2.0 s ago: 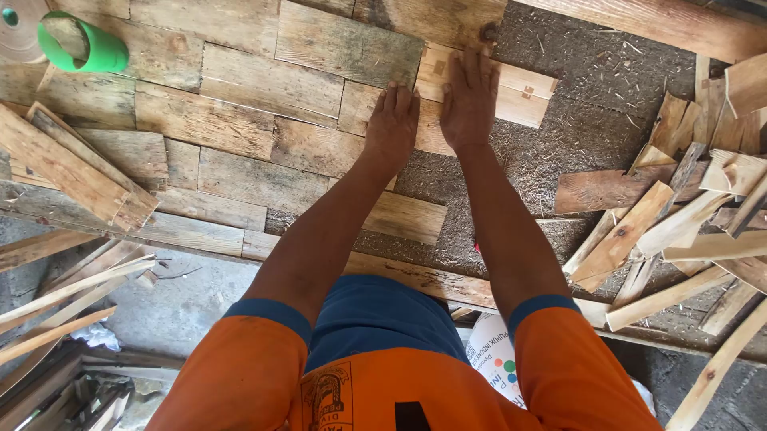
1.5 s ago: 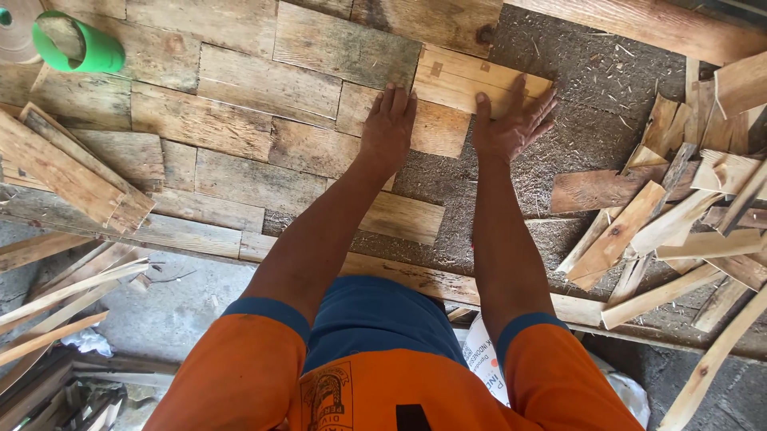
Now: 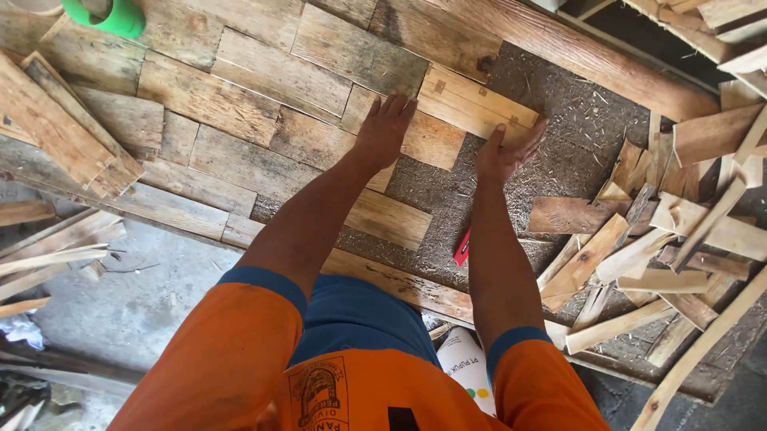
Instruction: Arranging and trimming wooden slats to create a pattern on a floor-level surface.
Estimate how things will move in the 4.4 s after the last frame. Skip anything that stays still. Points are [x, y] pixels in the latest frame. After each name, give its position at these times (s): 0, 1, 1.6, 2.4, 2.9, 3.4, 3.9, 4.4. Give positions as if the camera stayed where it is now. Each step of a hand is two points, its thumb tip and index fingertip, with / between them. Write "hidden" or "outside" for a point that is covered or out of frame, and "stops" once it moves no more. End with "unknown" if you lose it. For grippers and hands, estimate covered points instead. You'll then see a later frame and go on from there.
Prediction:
pale taped wooden slat: [477, 107] [507, 73] stops
wide golden-brown wooden slat: [50, 123] [50, 123] [69, 118] [87, 103] [187, 87] [310, 171] [383, 202] [448, 206]
red utility knife: [463, 248] [432, 239] [385, 267] [385, 267] [385, 267] [469, 241] [535, 235] [540, 254]
left hand: [395, 134]/[411, 99] [198, 226]/[175, 219] [122, 152]/[72, 164] [106, 157]/[91, 151] [168, 159]/[148, 153] [242, 197]/[233, 177] [313, 204]/[309, 184] [386, 200]/[386, 181]
right hand: [502, 125]/[549, 117] [444, 205]/[478, 183] [414, 232]/[443, 211] [390, 237]/[407, 221] [400, 229]/[413, 215] [470, 232]/[493, 222] [522, 234]/[555, 235] [480, 237]/[489, 224]

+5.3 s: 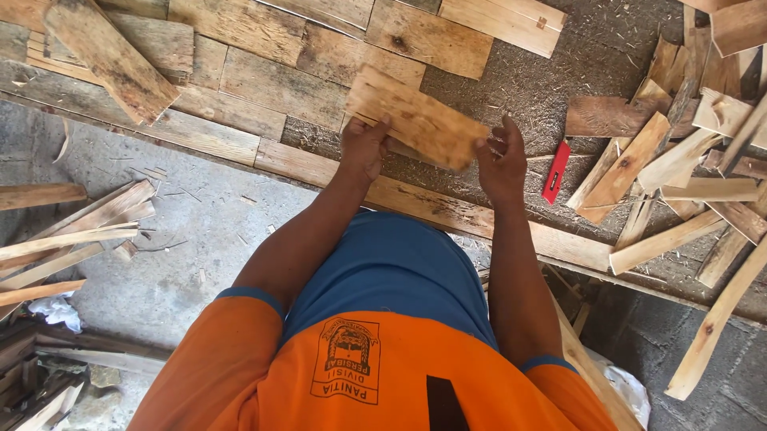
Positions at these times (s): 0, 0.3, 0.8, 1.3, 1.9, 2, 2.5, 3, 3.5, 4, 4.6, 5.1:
wide golden-brown wooden slat: [417, 117] [423, 109] [476, 106] [474, 110] [468, 108] [467, 109] [467, 109] [466, 108] [465, 104] [460, 101] [460, 102] [460, 109]
left hand: [391, 118]/[386, 117] [395, 113]/[384, 115] [392, 124]/[397, 108] [395, 128]/[402, 105] [398, 127]/[402, 105] [397, 127]/[403, 105] [395, 128]/[403, 106] [386, 133]/[399, 103] [377, 157]/[357, 112] [378, 160]/[357, 115] [379, 157]/[359, 113] [386, 104]/[366, 63]
right hand: [474, 143]/[498, 116] [471, 142]/[472, 137] [519, 135]/[521, 130] [520, 134]/[521, 130] [513, 132]/[525, 129] [509, 135]/[522, 133] [512, 136]/[524, 127] [518, 138]/[525, 130] [488, 140]/[513, 106] [478, 143]/[493, 88] [481, 141]/[495, 89] [490, 88]/[498, 71]

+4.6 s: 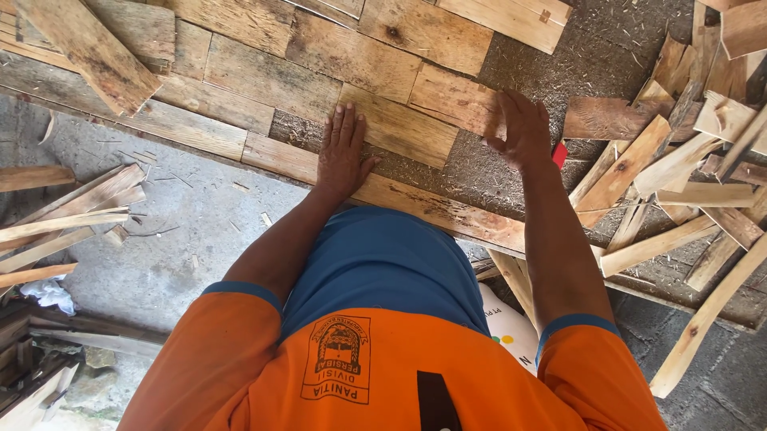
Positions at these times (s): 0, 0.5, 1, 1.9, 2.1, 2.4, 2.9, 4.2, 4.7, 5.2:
pale taped wooden slat: [506, 17] [506, 17] [506, 17] [506, 17] [495, 11] [484, 4] outside outside stops
left hand: [380, 158]/[360, 114] [388, 104]/[368, 60] [398, 93]/[391, 45] [401, 88]/[395, 40] [409, 82]/[399, 35] [436, 70]/[442, 27] [441, 65]/[451, 20] [420, 125]/[422, 80] [367, 167]/[350, 130] [364, 159]/[344, 122]
right hand: [485, 144]/[501, 91] [497, 90]/[505, 72] [480, 65]/[493, 59] [482, 64]/[495, 57] [508, 62]/[523, 48] [506, 54]/[533, 11] [508, 43]/outside [506, 7]/outside [503, 4]/[506, 10] [509, 9]/[508, 12]

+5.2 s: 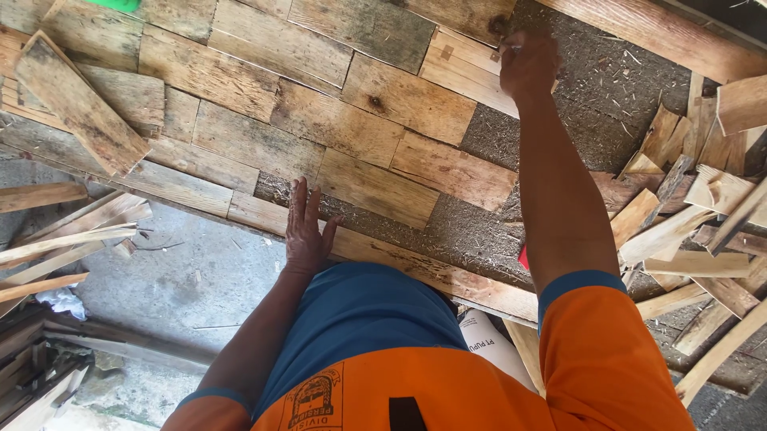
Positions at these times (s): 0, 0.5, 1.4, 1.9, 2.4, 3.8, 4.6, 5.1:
left hand: [338, 217]/[316, 187] [330, 227]/[296, 191] [325, 236]/[312, 199] [325, 239]/[309, 201] [325, 237]/[308, 199] [301, 261]/[291, 228] [319, 249]/[288, 220] [316, 246]/[281, 221]
right hand: [505, 52]/[505, 54] [500, 158]/[509, 144] [459, 192]/[479, 165] [461, 151]/[475, 117] [457, 153]/[475, 120] [445, 276]/[466, 270] [588, 293]/[617, 305] [598, 288]/[617, 290]

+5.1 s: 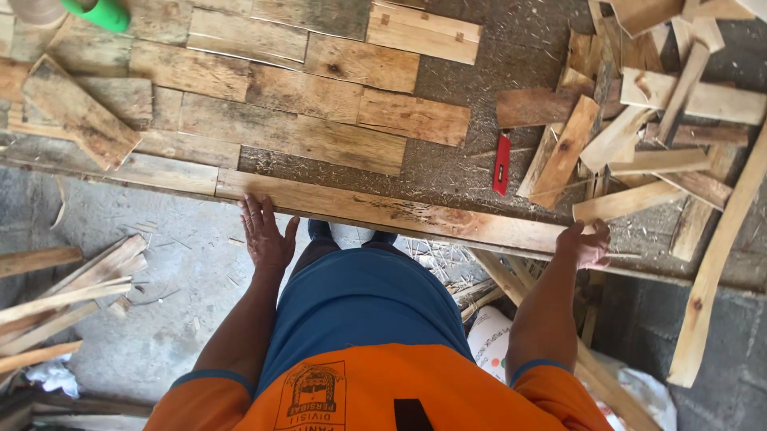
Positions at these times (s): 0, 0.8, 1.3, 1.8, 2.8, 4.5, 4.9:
red utility knife: [501, 164] [501, 164] [501, 164] [502, 157] [498, 163] [507, 197] [508, 200]
left hand: [298, 217]/[261, 195] [295, 218]/[264, 198] [293, 217]/[260, 199] [293, 216]/[261, 196] [268, 181]/[241, 168] unknown
right hand: [579, 224]/[596, 222] [438, 237]/[450, 213] [435, 235]/[441, 214] [491, 180]/[511, 166] [483, 172]/[504, 161] [480, 206]/[516, 189] [484, 207]/[519, 190]

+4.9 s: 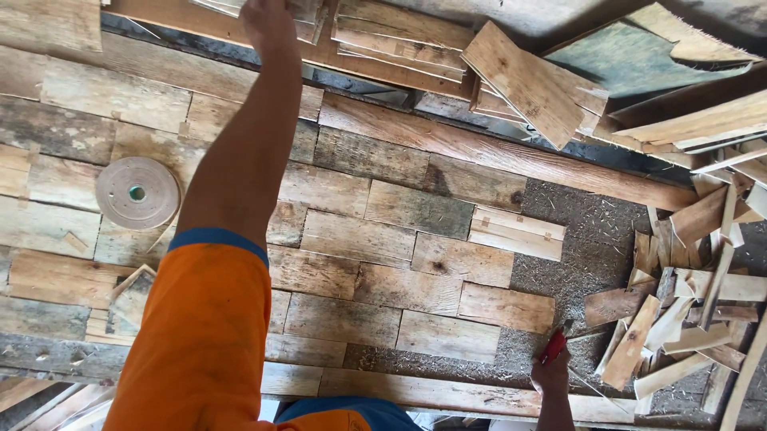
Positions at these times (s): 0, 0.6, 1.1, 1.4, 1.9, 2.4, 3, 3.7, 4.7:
red utility knife: [552, 347] [560, 344] [570, 330] [548, 349] [509, 355] [488, 357] [484, 359] stops
narrow grey-brown wooden slat: [282, 14] [361, 167] [432, 304] [455, 349] [440, 354] [420, 342] stops
left hand: outside [352, 221]/[346, 198] [396, 321]/[386, 329] [416, 344]/[404, 346] [407, 355]/[394, 346] [368, 350]/[361, 341] [362, 345]/[355, 338] [362, 347]/[355, 345] [363, 346]/[357, 344]
right hand: [532, 355]/[562, 339] [539, 353]/[571, 336] [551, 335]/[556, 336] [521, 348]/[526, 344] [482, 355]/[489, 349] [469, 356]/[473, 352] [464, 359]/[471, 359] stops

